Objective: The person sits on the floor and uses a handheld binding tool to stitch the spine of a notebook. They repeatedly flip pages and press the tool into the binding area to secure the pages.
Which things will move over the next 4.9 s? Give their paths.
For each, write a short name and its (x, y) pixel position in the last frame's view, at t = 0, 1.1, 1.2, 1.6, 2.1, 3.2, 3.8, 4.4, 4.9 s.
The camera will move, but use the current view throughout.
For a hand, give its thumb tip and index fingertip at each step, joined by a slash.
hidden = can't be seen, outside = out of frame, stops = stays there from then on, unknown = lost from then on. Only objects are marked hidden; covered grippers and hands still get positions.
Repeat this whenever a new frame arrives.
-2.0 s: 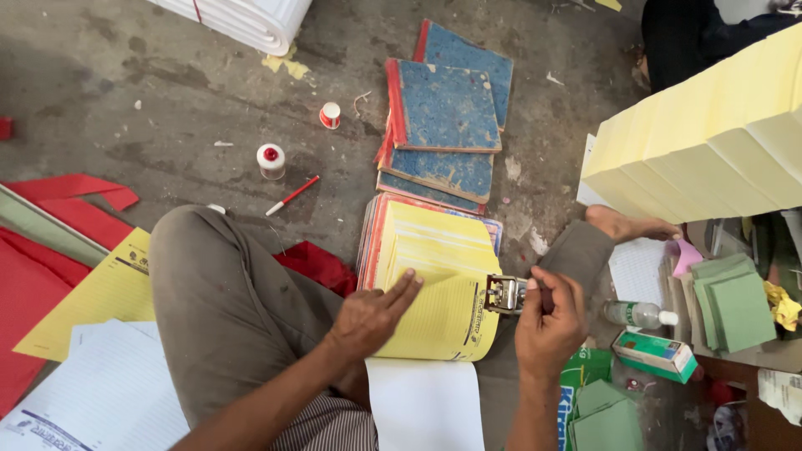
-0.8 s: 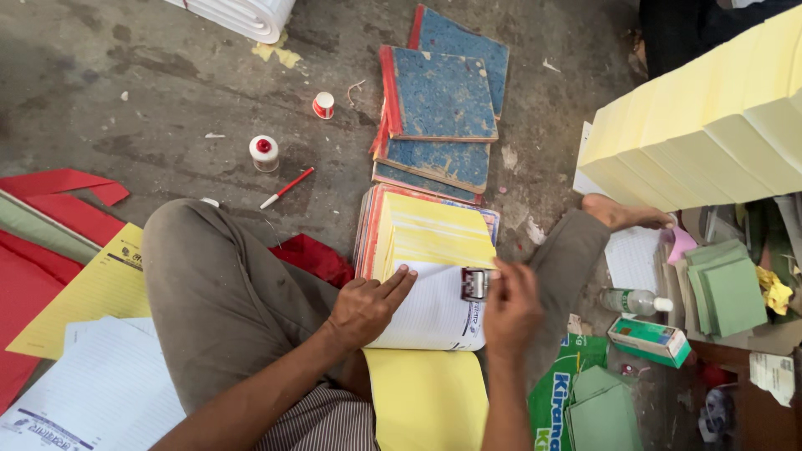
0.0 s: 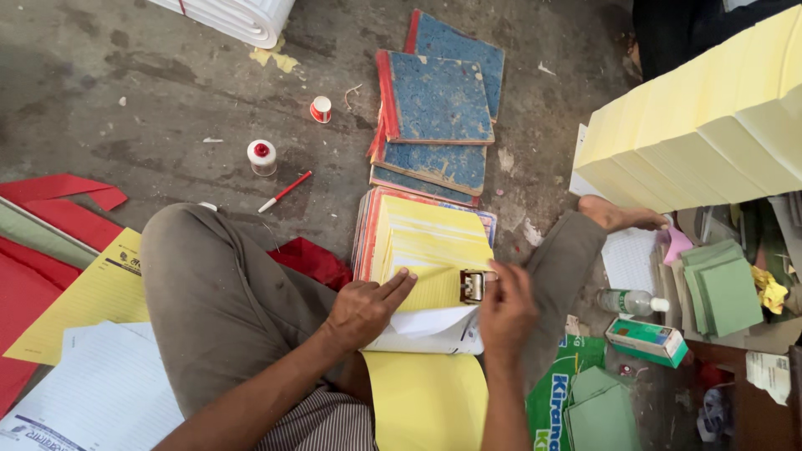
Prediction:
metal numbering stamp tool: (480, 287) (488, 265) (485, 260) (489, 260) (492, 274) (497, 269) hidden hidden hidden
thick stack of yellow and white pages: (429, 274) (419, 262) (421, 260) (421, 255) (421, 265) (420, 263) (414, 267) (421, 271) (423, 269)
left hand: (389, 299)/(408, 275) (382, 287)/(400, 266) (392, 318)/(415, 305) (377, 279)/(395, 257) (414, 374)/(422, 362) (379, 228)/(371, 199) (375, 202)/(351, 184) (382, 206)/(362, 199) (372, 207)/(344, 182)
right hand: (490, 269)/(493, 255) (506, 258)/(511, 239) (506, 254)/(510, 237) (510, 254)/(516, 239) (511, 261)/(518, 242) (503, 260)/(525, 246) (463, 210)/(456, 211) (463, 215)/(457, 215) (470, 225)/(467, 213)

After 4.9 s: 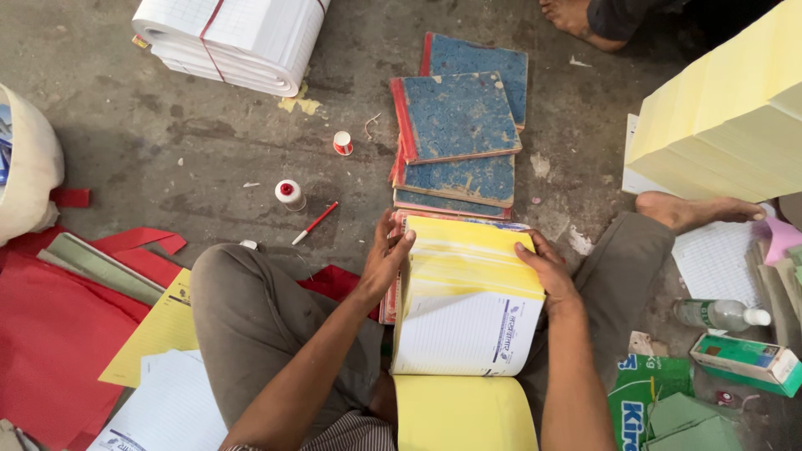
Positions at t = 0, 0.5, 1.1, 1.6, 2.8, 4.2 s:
thick stack of yellow and white pages: (469, 296) (472, 301) (475, 305) (473, 357) (467, 345) (461, 334)
blue notebook with red spine: (455, 118) (455, 118) (455, 118) (455, 118) (455, 118) (438, 106)
heavily scuffed blue notebook with red spine: (456, 175) (456, 175) (456, 175) (456, 175) (458, 167) (447, 154)
left hand: (410, 236)/(386, 214) (384, 211)/(410, 203) (423, 360)/(370, 266) (415, 384)/(421, 331) (415, 360)/(426, 346) (415, 350)/(425, 337)
right hand: (518, 247)/(515, 234) (528, 271)/(531, 229) (532, 276)/(525, 254) (517, 300)/(506, 293) (505, 169)/(511, 175) (499, 132)/(519, 126)

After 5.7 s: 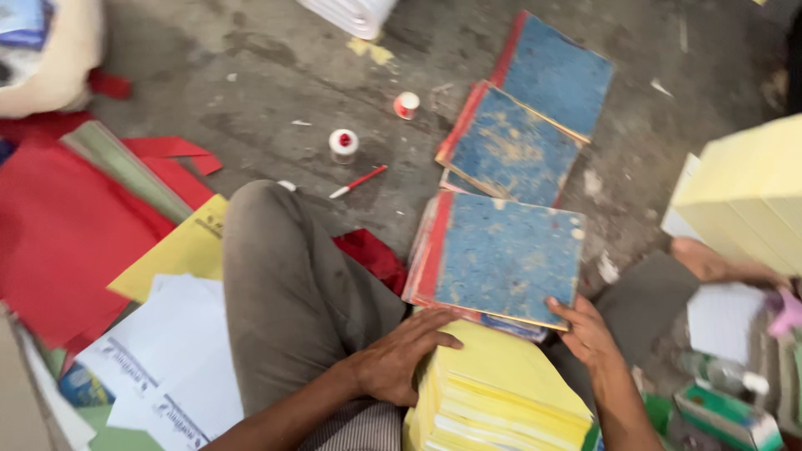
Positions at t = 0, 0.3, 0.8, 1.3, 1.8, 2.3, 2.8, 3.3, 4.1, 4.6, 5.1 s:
metal numbering stamp tool: hidden hidden (592, 326) (592, 326) (592, 326) (592, 326) (592, 326) (597, 332) (587, 359) (615, 357) (599, 346)
thick stack of yellow and white pages: (496, 395) (506, 407) (512, 408) (509, 305) (507, 302) (503, 299) (526, 322) (531, 330) (522, 324) (518, 311) (520, 311)
blue notebook with red spine: (501, 257) (494, 271) (507, 220) stops
left hand: (431, 403)/(457, 343) (442, 410)/(464, 349) (456, 388)/(464, 294) (471, 316)/(426, 252) (472, 282)/(446, 246) (465, 280)/(443, 247) (474, 306)/(452, 249) (479, 391)/(501, 380) (467, 353)/(465, 345) (461, 318)/(488, 303) (473, 330)/(501, 314)
right hand: (552, 302)/(545, 290) (532, 325)/(541, 303) (661, 356)/(658, 329) (608, 358)/(607, 340) (590, 317)/(567, 291) (588, 319)/(548, 294) (647, 347)/(631, 314) (611, 323)/(615, 317) (600, 362)/(613, 352) (639, 352)/(649, 344) (624, 341)/(633, 328)

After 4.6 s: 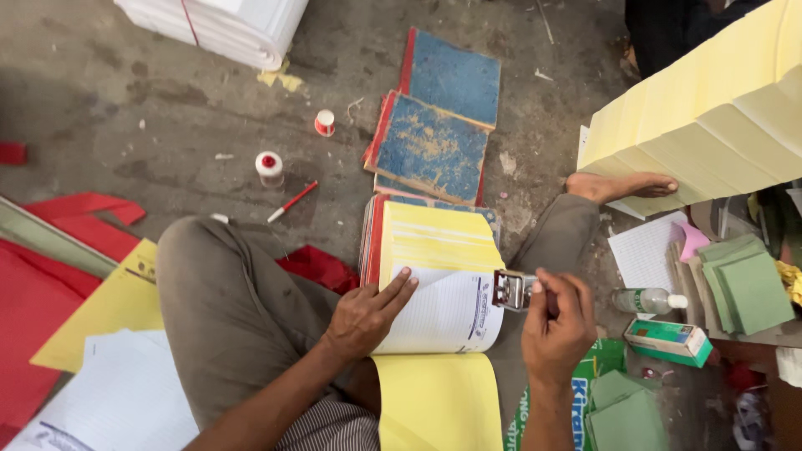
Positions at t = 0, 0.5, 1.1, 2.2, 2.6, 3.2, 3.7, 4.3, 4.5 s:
metal numbering stamp tool: (520, 292) (504, 286) (533, 295) (493, 286) (524, 284) (494, 293) (488, 290) (496, 284) (491, 285)
left hand: (390, 298)/(410, 277) (401, 305)/(421, 282) (427, 352)/(438, 344) (401, 296)/(418, 276) (398, 302)/(417, 283) (406, 300)/(419, 280) (408, 297)/(418, 277) (401, 299)/(416, 282) (426, 348)/(439, 325)
right hand: (537, 282)/(542, 272) (522, 275)/(525, 261) (554, 284)/(559, 272) (504, 270)/(505, 255) (542, 268)/(545, 260) (510, 277)/(513, 259) (502, 273)/(503, 257) (510, 274)/(512, 258) (510, 274)/(511, 258)

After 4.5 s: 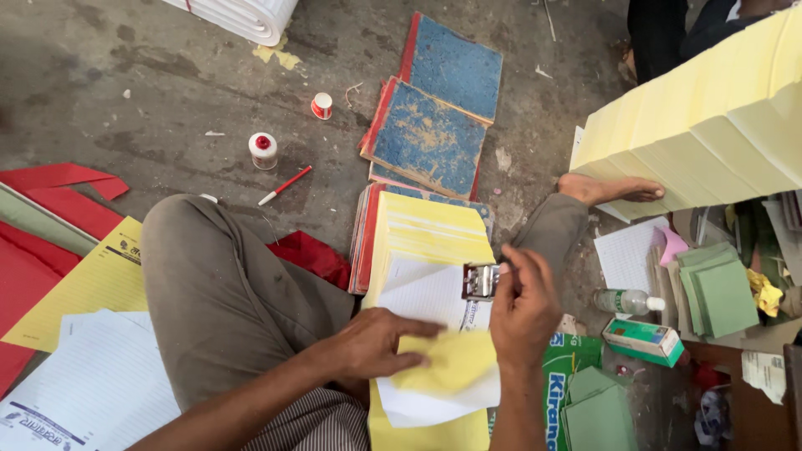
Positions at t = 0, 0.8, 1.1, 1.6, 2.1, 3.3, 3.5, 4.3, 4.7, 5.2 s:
metal numbering stamp tool: (486, 281) (506, 281) (485, 292) (485, 292) (486, 287) (497, 288) (486, 295) (490, 295) (495, 287) (487, 286)
left hand: (416, 339)/(430, 318) (407, 301)/(424, 285) (404, 295)/(416, 273) (400, 295)/(416, 272) (401, 287)/(411, 268) (418, 354)/(430, 330) (402, 293)/(414, 273) (414, 334)/(426, 306) (415, 334)/(428, 308) (414, 341)/(427, 313)
right hand: (506, 271)/(509, 255) (527, 277)/(529, 262) (499, 275)/(499, 260) (499, 278)/(498, 263) (499, 271)/(499, 257) (516, 283)/(521, 265) (501, 282)/(499, 266) (511, 281)/(513, 263) (515, 280)/(518, 260) (505, 275)/(508, 256)

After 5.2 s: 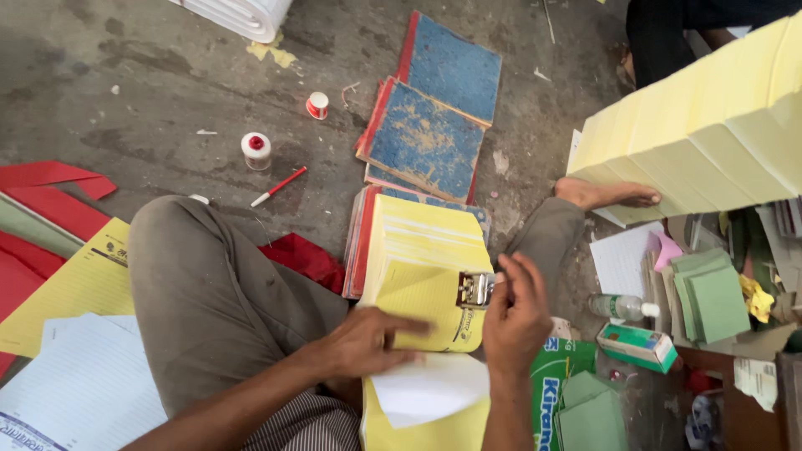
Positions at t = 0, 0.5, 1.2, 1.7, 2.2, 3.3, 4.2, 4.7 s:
metal numbering stamp tool: (482, 291) (483, 294) (502, 289) (502, 289) (496, 281) (479, 293) (487, 308) (483, 303)
thick stack of yellow and white pages: (427, 273) (431, 274) (433, 271) (433, 274) (427, 268) (430, 274) (435, 289) (434, 284)
left hand: (408, 344)/(421, 316) (407, 315)/(414, 288) (402, 305)/(418, 292) (408, 320)/(422, 305) (407, 339)/(422, 317) (407, 301)/(413, 277) (411, 332)/(418, 304) (412, 322)/(419, 294)
right hand: (500, 279)/(503, 261) (503, 281)/(505, 264) (523, 288)/(524, 271) (525, 288)/(526, 274) (521, 283)/(520, 269) (500, 282)/(502, 261) (506, 297)/(508, 279) (503, 292)/(504, 273)

